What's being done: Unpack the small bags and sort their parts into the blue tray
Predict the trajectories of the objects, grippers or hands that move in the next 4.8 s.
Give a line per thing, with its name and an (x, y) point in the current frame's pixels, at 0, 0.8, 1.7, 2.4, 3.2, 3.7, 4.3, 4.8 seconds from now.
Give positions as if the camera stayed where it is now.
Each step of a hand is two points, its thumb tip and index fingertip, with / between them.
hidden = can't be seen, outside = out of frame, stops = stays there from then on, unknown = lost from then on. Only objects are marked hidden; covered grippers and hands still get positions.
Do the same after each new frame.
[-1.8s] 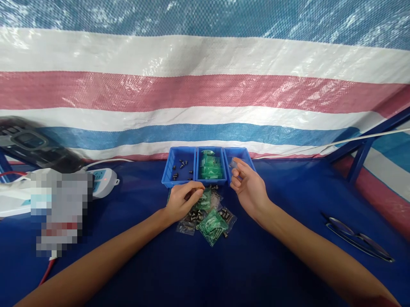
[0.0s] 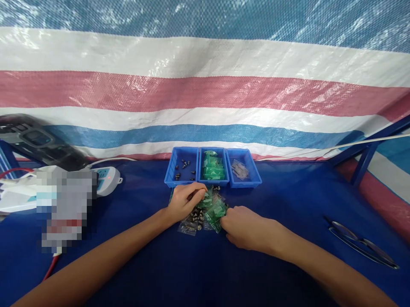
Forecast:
right hand: (230, 235)/(233, 239) (218, 194)/(215, 188) stops

